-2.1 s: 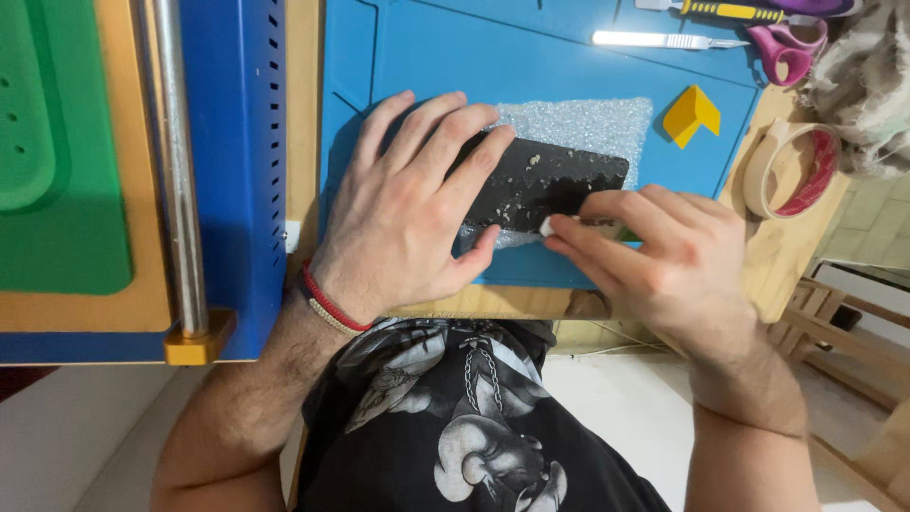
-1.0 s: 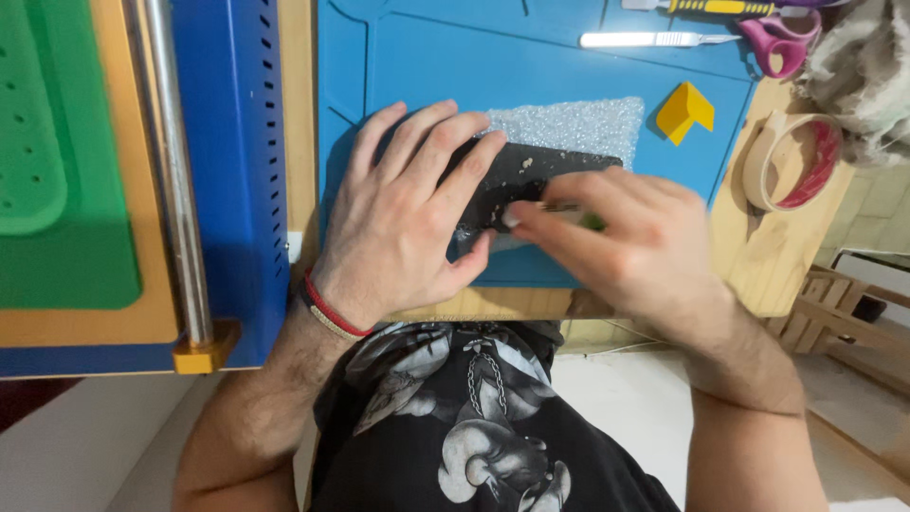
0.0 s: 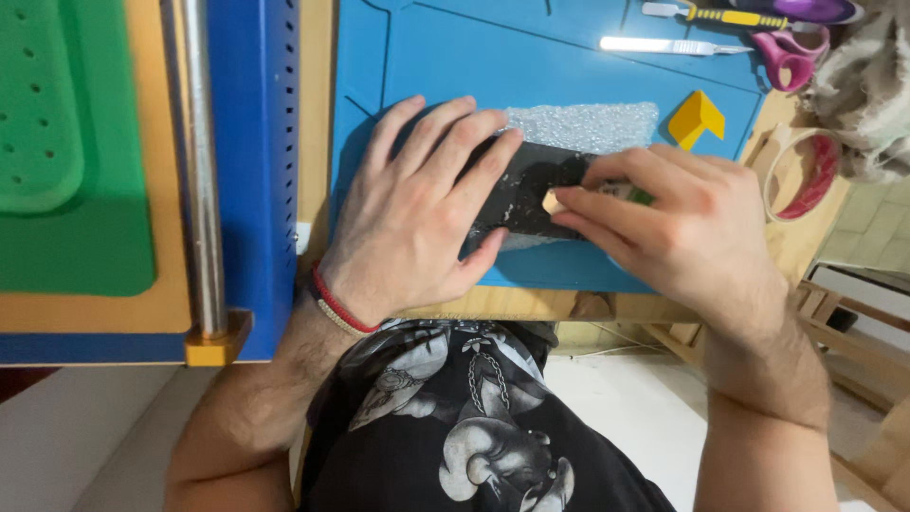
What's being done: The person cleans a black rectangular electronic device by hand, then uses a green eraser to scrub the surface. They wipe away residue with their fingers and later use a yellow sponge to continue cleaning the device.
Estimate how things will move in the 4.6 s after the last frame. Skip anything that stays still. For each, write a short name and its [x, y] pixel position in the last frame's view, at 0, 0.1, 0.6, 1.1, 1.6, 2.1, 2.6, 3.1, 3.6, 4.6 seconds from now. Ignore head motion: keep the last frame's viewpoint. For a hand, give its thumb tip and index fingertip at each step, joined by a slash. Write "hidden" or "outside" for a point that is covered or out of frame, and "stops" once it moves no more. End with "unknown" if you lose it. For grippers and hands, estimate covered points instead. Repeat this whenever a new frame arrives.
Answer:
black phone screen panel: [533, 185] [532, 184] [538, 182] [536, 180] [541, 187] [543, 188] [544, 187] [540, 186] [557, 175] [580, 181]
green and white RELIFE scraper: [623, 193] [607, 198] [579, 218] [582, 218] [599, 214] [616, 237] [583, 232] [571, 231] [672, 181] [670, 206]
left hand: [504, 231]/[514, 134] [502, 232]/[515, 137] [498, 230]/[517, 136] [508, 230]/[516, 134] [481, 227]/[513, 144] [487, 228]/[511, 142] [487, 229]/[514, 141] [488, 227]/[514, 141] [523, 221]/[509, 137] [511, 242]/[550, 112]
right hand: [551, 204]/[567, 196] [538, 197]/[553, 195] [530, 208]/[527, 208] [518, 220]/[527, 212] [537, 219]/[542, 208] [560, 237]/[569, 230] [535, 227]/[533, 220] [530, 219]/[518, 218] [627, 181]/[641, 168] [595, 224]/[615, 165]

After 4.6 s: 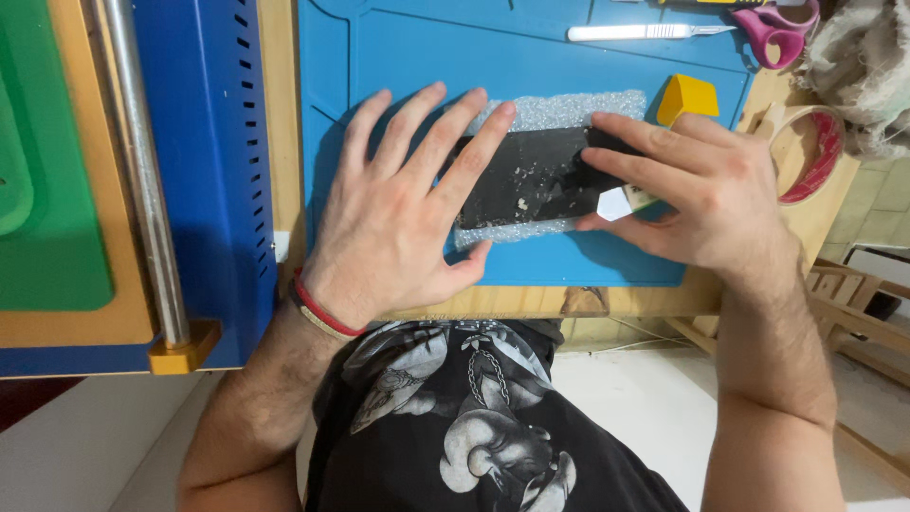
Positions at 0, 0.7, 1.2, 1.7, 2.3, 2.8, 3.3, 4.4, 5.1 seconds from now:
black phone screen panel: [552, 175] [545, 163] [545, 161] [543, 162] [545, 160] [543, 161] [543, 167] [568, 148] [559, 133]
green and white RELIFE scraper: [647, 196] [591, 212] [567, 209] [550, 219] [547, 219] [551, 213] [552, 216] [574, 207] [583, 203]
left hand: [487, 240]/[509, 108] [491, 223]/[492, 126] [466, 221]/[493, 124] [467, 220]/[490, 126] [471, 218]/[491, 126] [458, 224]/[492, 124] [462, 223]/[492, 126] [486, 223]/[504, 121] [499, 187]/[498, 144]
right hand: [573, 218]/[589, 157] [541, 220]/[548, 211] [516, 218]/[512, 208] [500, 215]/[506, 216] [497, 210]/[501, 214] [508, 210]/[505, 213] [499, 217]/[508, 216] [523, 213]/[523, 206] [536, 203]/[535, 206]

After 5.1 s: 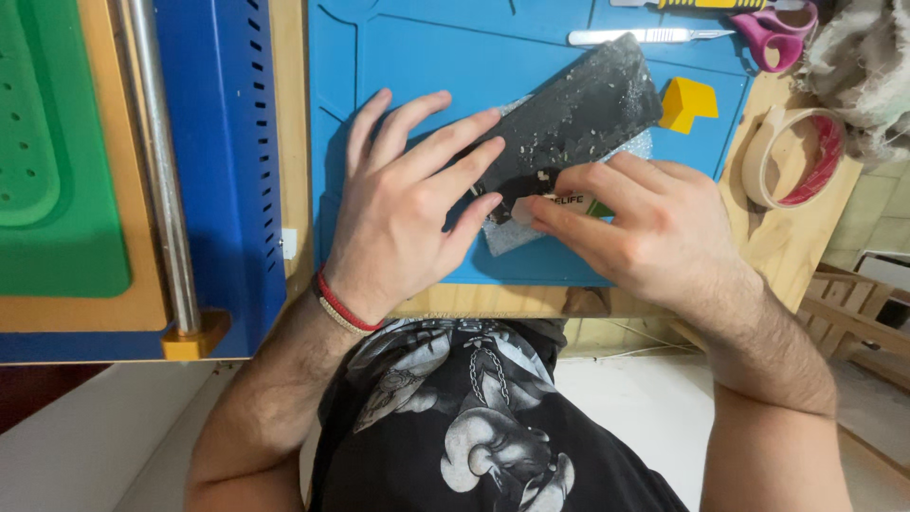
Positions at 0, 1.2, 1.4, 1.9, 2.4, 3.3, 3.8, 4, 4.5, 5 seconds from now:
green and white RELIFE scraper: [582, 203] [565, 228] [560, 225] [555, 213] [543, 212] [651, 174] [603, 174] [593, 173] [569, 183] [679, 171]
left hand: [499, 187]/[498, 146] [474, 208]/[502, 142] [486, 223]/[500, 140] [478, 217]/[499, 140] [480, 214]/[498, 139] [475, 221]/[510, 118] [510, 211]/[515, 129] [504, 211]/[513, 127] [525, 212]/[517, 126] [536, 240]/[501, 150]
right hand: [536, 203]/[535, 206] [516, 215]/[516, 215] [516, 216]/[513, 209] [504, 188]/[509, 194] [496, 191]/[493, 188] [584, 183]/[586, 168] [563, 177]/[551, 179] [554, 175]/[537, 168] [525, 170]/[510, 169] [601, 182]/[610, 170]

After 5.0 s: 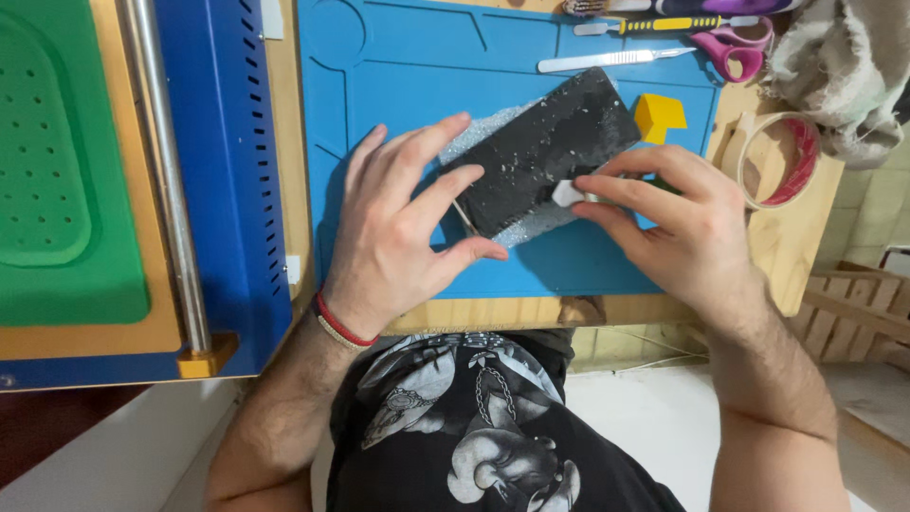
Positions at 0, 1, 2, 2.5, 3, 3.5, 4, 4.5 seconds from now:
black phone screen panel: [540, 152] [577, 132] [537, 195] [528, 193] [527, 195] [524, 193] [534, 201] [536, 201]
green and white RELIFE scraper: [637, 182] [689, 186] stops
left hand: [517, 254]/[477, 174] [526, 210]/[502, 201] [502, 230]/[545, 163] [520, 237]/[541, 163] [512, 240]/[541, 165] [516, 249]/[549, 139] [510, 256]/[541, 161] [521, 253]/[545, 161]
right hand: [574, 196]/[580, 185] [535, 209]/[507, 169] [560, 199]/[554, 190] [548, 309]/[533, 218] [561, 340]/[507, 223] [546, 327]/[481, 222] [599, 327]/[502, 232] [561, 232]/[591, 233]

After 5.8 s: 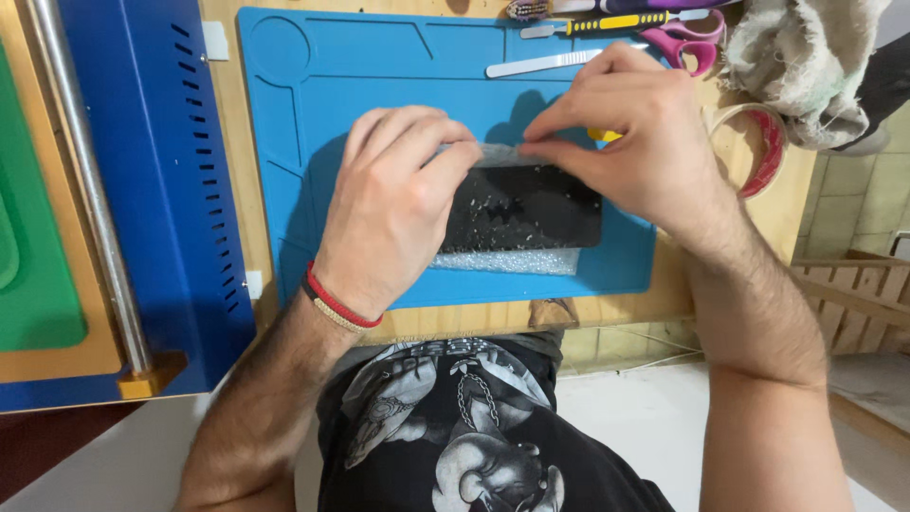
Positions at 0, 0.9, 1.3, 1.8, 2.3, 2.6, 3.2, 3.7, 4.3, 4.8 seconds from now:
black phone screen panel: [509, 208] [509, 208] [509, 208] [509, 208] [509, 208] [509, 208] [509, 208] [509, 208] [509, 208] [484, 179]
yellow plastic scraper: [604, 135] [604, 135] [604, 135] [604, 135] [604, 135] [604, 135] [604, 135] [604, 135] [656, 87] [695, 88]
left hand: [457, 158]/[474, 157] [488, 71]/[499, 73] [552, 117]/[554, 27] [548, 78]/[552, 77] [537, 75]/[546, 71] [513, 51]/[547, 71] [550, 128]/[542, 131] [371, 111]/[413, 34] [368, 144]/[379, 150] [379, 186]/[349, 185]
right hand: [517, 142]/[529, 136] [655, 70]/[657, 31] [558, 84]/[555, 43] [563, 84]/[583, 81] [551, 79]/[583, 93] [560, 74]/[567, 34] [520, 127]/[598, 98] [586, 140]/[604, 81] [683, 70]/[635, 82] [508, 233]/[551, 180]

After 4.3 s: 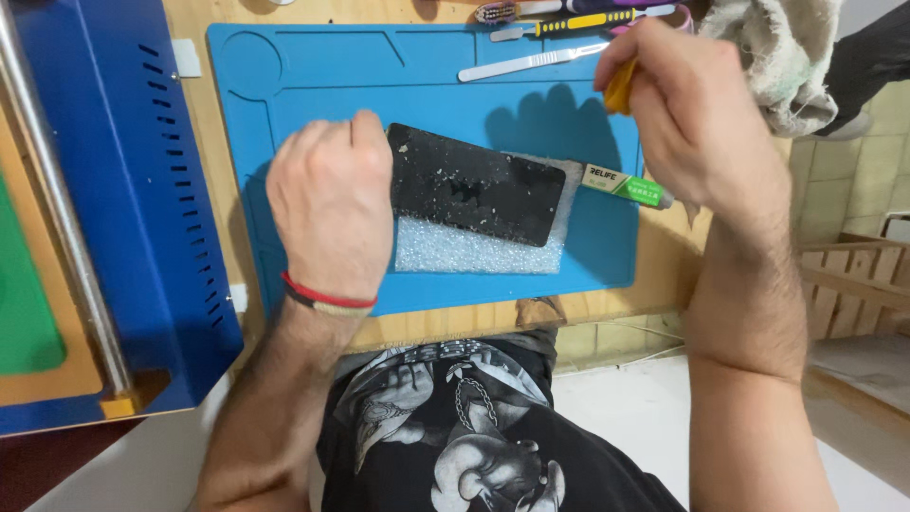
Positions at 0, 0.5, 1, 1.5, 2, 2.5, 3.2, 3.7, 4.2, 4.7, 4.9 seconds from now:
black phone screen panel: [473, 186] [461, 184] [635, 59] [469, 207] [498, 206] [488, 205] [488, 205] [462, 209] [459, 214] [459, 206] [462, 205]
yellow plastic scraper: [620, 88] [634, 95] [653, 104] [570, 174] [523, 214] [497, 187] [470, 222] [452, 222] [433, 222] [433, 228] [451, 222]
bubble wrap sheet: [481, 235] [481, 235] [483, 211] [470, 210] [483, 201] stops
left hand: [348, 155]/[358, 160] [359, 195]/[329, 196] [485, 282]/[427, 127] [464, 289]/[439, 140] [525, 243]/[493, 182] [499, 193]/[491, 193] [374, 174]/[385, 130] [480, 244]/[474, 173] [473, 245]/[471, 176] [472, 249]/[474, 176] [474, 241]/[473, 176]
right hand: [649, 69]/[604, 83] [490, 236]/[528, 182] [711, 136]/[620, 63] [501, 265]/[557, 223] [543, 242]/[555, 192] [510, 200]/[516, 188] [524, 204]/[510, 223] [519, 199]/[497, 219] [503, 198]/[485, 210] [499, 214]/[484, 221] [515, 204]/[492, 210]

